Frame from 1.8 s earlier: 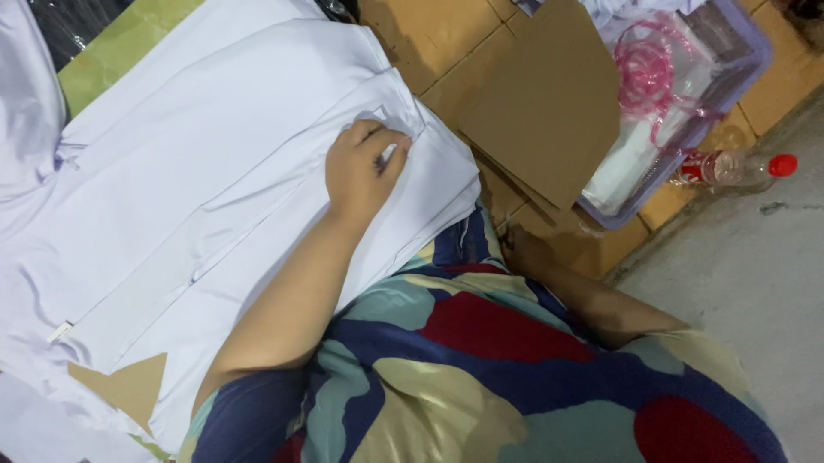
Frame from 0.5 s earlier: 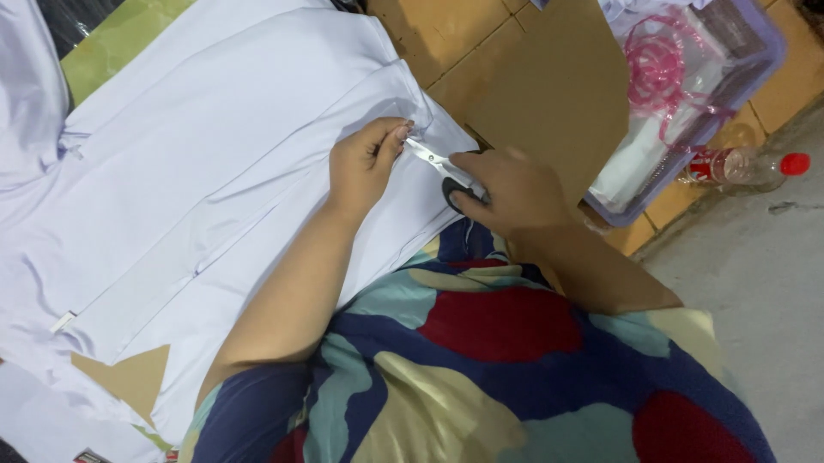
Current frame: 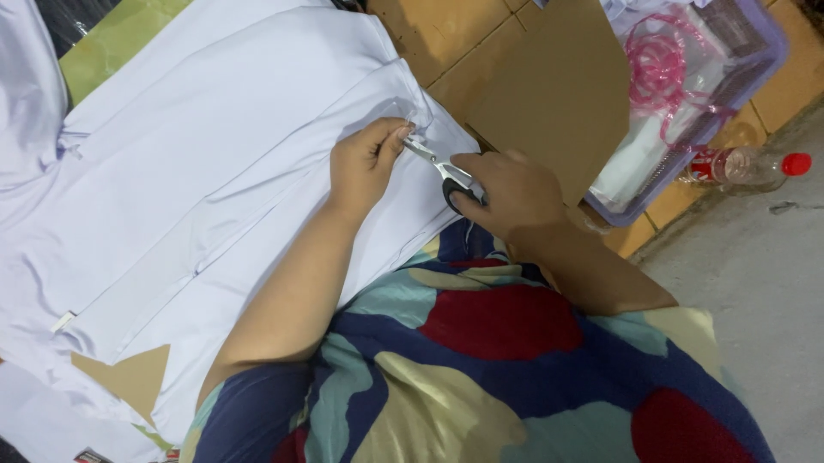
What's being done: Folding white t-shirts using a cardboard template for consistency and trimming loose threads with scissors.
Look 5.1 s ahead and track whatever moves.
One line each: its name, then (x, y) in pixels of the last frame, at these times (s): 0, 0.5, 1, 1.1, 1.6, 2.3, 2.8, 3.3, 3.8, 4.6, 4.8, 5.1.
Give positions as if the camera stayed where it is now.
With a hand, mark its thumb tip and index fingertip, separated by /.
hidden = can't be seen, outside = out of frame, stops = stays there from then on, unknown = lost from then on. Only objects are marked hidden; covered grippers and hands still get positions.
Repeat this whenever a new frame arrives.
black-handled scissors: (445, 170) (444, 168) (454, 178) (463, 161) (448, 160) (441, 164) (449, 157) (476, 119) (477, 121) (497, 119) stops
left hand: (405, 129)/(413, 129) (408, 130)/(414, 137) (403, 130)/(410, 138) (403, 130)/(410, 137) (403, 129)/(410, 135) (401, 129)/(409, 134) (403, 129)/(409, 132) (420, 152)/(423, 152) (412, 137)/(413, 136) (420, 119)/(421, 117) (430, 114)/(433, 110) (433, 122)/(433, 119)
right hand: (461, 194)/(456, 161) (455, 190)/(451, 159) (473, 205)/(468, 170) (480, 192)/(476, 157) (462, 190)/(459, 154) (453, 186)/(447, 158) (461, 181)/(458, 147) (480, 151)/(488, 113) (479, 153)/(488, 116) (497, 150)/(508, 113) (497, 157)/(507, 117) (502, 151)/(513, 116)

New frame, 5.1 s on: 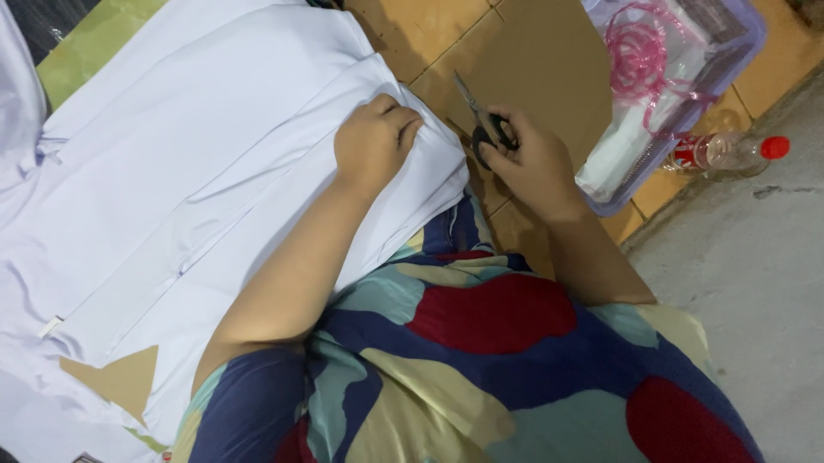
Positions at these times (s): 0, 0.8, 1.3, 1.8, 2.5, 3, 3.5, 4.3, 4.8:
black-handled scissors: (479, 116) (455, 150) (446, 152) (441, 149) (476, 114) (490, 182) (494, 206) (494, 206) hidden
left hand: (415, 121)/(416, 118) (396, 109)/(400, 111) (397, 112)/(400, 114) (401, 116)/(407, 115) (352, 116)/(333, 45) (331, 124)/(313, 64) (396, 142)/(366, 91) (394, 143)/(363, 94) (342, 129)/(332, 107)
right hand: (484, 147)/(493, 112) (466, 178)/(468, 141) (453, 177)/(456, 138) (453, 171)/(450, 139) (478, 134)/(492, 112) (506, 207)/(516, 197) (478, 144)/(484, 138) (381, 56)/(387, 54) (361, 113)/(345, 106)

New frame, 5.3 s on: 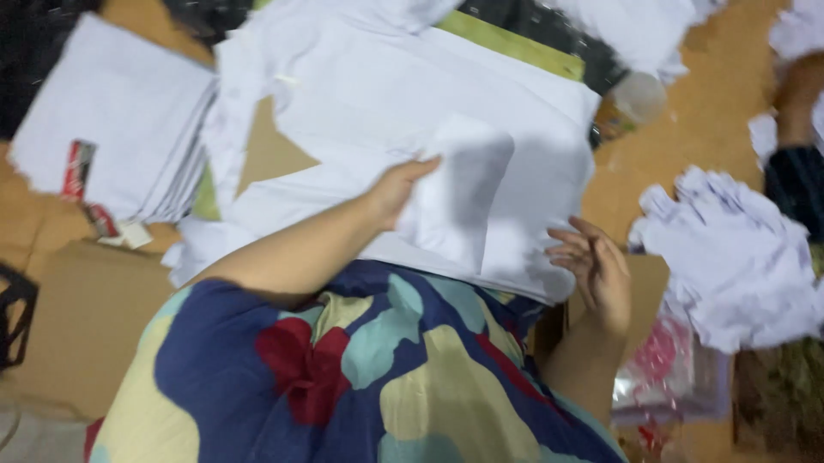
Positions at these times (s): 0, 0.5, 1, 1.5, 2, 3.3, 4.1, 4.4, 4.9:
white t-shirt: (380, 199) (353, 182) (352, 165) (352, 165) (347, 164) (259, 119) (150, 131) (129, 124) (129, 124)
left hand: (423, 160)/(438, 157) (269, 133)/(292, 134) (339, 157)/(343, 111) (322, 134)/(309, 100) (371, 212)/(392, 193) (161, 141)/(185, 130) (107, 178)/(124, 177) (114, 192)/(111, 194) (328, 155)/(331, 113)
right hand: (601, 240)/(574, 217) (432, 187)/(422, 161) (366, 182)/(370, 144) (403, 184)/(435, 144) (418, 187)/(429, 165) (460, 186)/(431, 180) (441, 206)/(422, 198) (445, 208)/(435, 194) (512, 193)/(531, 170)

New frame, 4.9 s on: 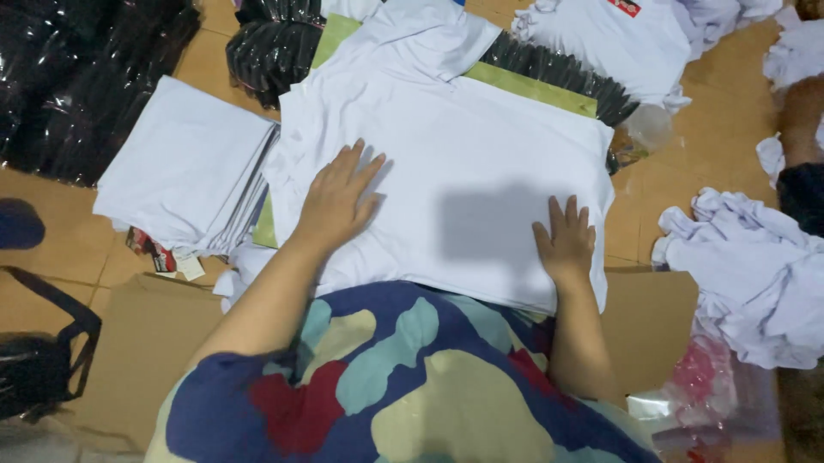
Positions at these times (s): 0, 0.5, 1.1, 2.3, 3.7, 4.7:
white t-shirt: (438, 183) (438, 183) (438, 183) (438, 183) (431, 204) (453, 194)
brown cardboard template: (644, 328) (644, 328) (644, 328) (647, 333) (392, 171) (401, 160)
left hand: (366, 193)/(370, 155) (363, 152)/(371, 121) (364, 149)/(352, 119) (291, 182)/(289, 169) (295, 256)/(310, 258) (307, 272)/(298, 275)
right hand: (537, 225)/(553, 203) (570, 195)/(575, 175) (629, 192)/(628, 186) (671, 338)/(672, 338) (372, 229)/(377, 199) (358, 177)/(356, 147)

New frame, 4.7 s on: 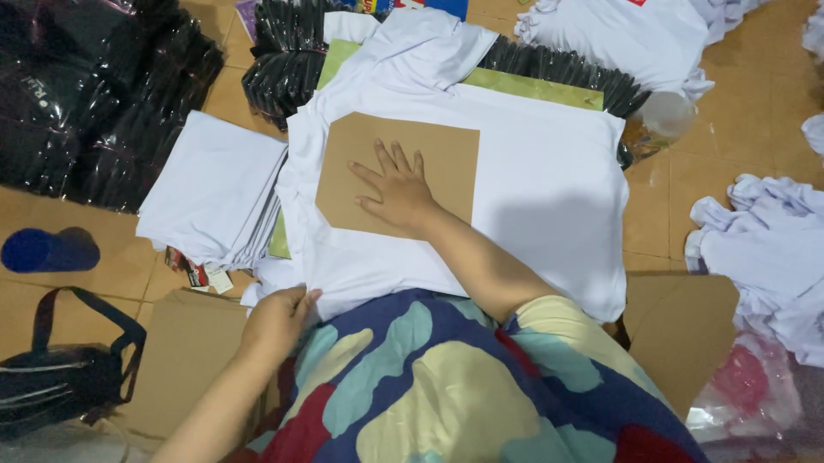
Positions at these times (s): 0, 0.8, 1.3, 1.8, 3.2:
white t-shirt: (451, 206) (444, 199) (446, 201) (438, 212) (435, 213)
brown cardboard template: (399, 176) (394, 179) (395, 181) (391, 176) (419, 176)
left hand: (315, 295)/(309, 299) (319, 308)/(289, 318) (308, 340)/(308, 345) (305, 176)/(331, 175) (370, 197)/(347, 160)
right hand: (358, 197)/(354, 167) (354, 200)/(349, 169) (354, 203)/(349, 171) (381, 198)/(374, 176) (623, 294)/(624, 280)

